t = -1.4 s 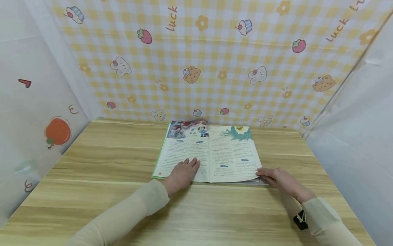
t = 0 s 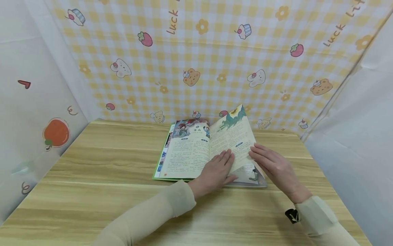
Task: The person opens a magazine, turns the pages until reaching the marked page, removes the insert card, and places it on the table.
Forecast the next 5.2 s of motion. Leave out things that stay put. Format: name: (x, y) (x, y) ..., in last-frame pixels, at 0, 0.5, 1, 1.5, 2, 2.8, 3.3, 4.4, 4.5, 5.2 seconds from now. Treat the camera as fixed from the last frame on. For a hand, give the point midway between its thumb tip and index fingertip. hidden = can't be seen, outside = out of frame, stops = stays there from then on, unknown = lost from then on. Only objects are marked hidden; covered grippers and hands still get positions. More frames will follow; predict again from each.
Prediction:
left hand: (233, 167) (225, 147) (199, 134) (183, 137) (187, 155) (184, 170) (188, 168) (206, 167) (208, 167) (236, 167)
right hand: (251, 159) (252, 153) (251, 178) (254, 182) (253, 182) (254, 182) (255, 181) (258, 167) (258, 166) (250, 161)

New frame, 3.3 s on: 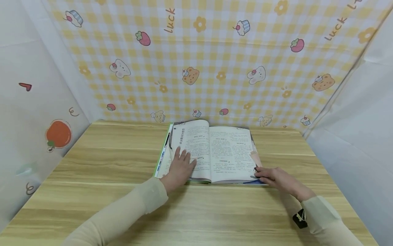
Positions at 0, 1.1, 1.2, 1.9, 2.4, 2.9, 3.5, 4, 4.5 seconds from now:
left hand: (189, 167) (206, 165) (209, 166) (237, 166) (228, 151) (200, 143) (183, 150) (187, 163) (189, 167)
right hand: (256, 179) (258, 165) (258, 164) (249, 159) (248, 153) (251, 173) (254, 179) (256, 179) (258, 179)

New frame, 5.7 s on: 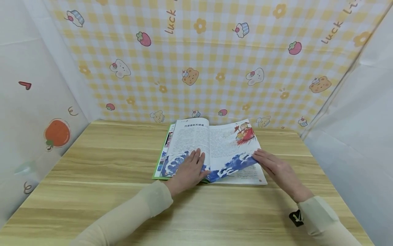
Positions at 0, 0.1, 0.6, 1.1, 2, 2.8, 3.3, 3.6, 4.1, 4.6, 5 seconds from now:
left hand: (205, 164) (209, 164) (232, 162) (215, 146) (193, 151) (192, 162) (189, 166) (189, 167) (192, 167) stops
right hand: (254, 161) (254, 161) (242, 154) (245, 150) (253, 178) (253, 179) (252, 179) (252, 179) (254, 178) (257, 178) (258, 173)

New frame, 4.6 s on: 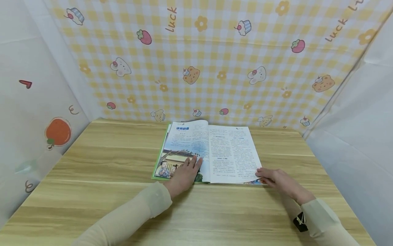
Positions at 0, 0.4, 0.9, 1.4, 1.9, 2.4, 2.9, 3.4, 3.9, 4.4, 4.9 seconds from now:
left hand: (192, 168) (194, 168) (205, 165) (218, 169) (227, 159) (210, 149) (186, 143) (183, 149) (185, 162) (185, 166) (186, 166)
right hand: (258, 178) (260, 173) (258, 162) (247, 154) (239, 149) (244, 149) (253, 176) stops

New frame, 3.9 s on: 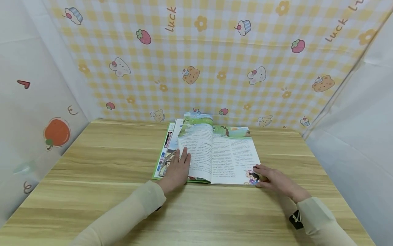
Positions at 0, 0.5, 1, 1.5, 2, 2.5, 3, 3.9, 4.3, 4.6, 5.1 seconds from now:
left hand: (185, 163) (185, 166) (186, 167) (184, 168) (185, 169) (190, 170) (191, 170) (208, 166) (224, 170) (230, 169) (222, 151)
right hand: (253, 178) (253, 178) (253, 178) (253, 178) (254, 177) (257, 177) (259, 177) (260, 165) (254, 159) (249, 156) (249, 154)

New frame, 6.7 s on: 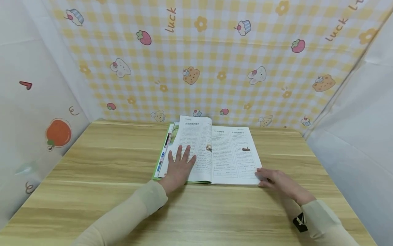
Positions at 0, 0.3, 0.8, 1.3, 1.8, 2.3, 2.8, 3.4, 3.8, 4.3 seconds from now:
left hand: (188, 163) (187, 165) (184, 167) (185, 168) (192, 168) (206, 166) (229, 168) (222, 149) (201, 139) (189, 141)
right hand: (256, 180) (257, 179) (259, 179) (259, 180) (261, 173) (259, 159) (247, 153) (241, 150) (247, 165) (254, 179)

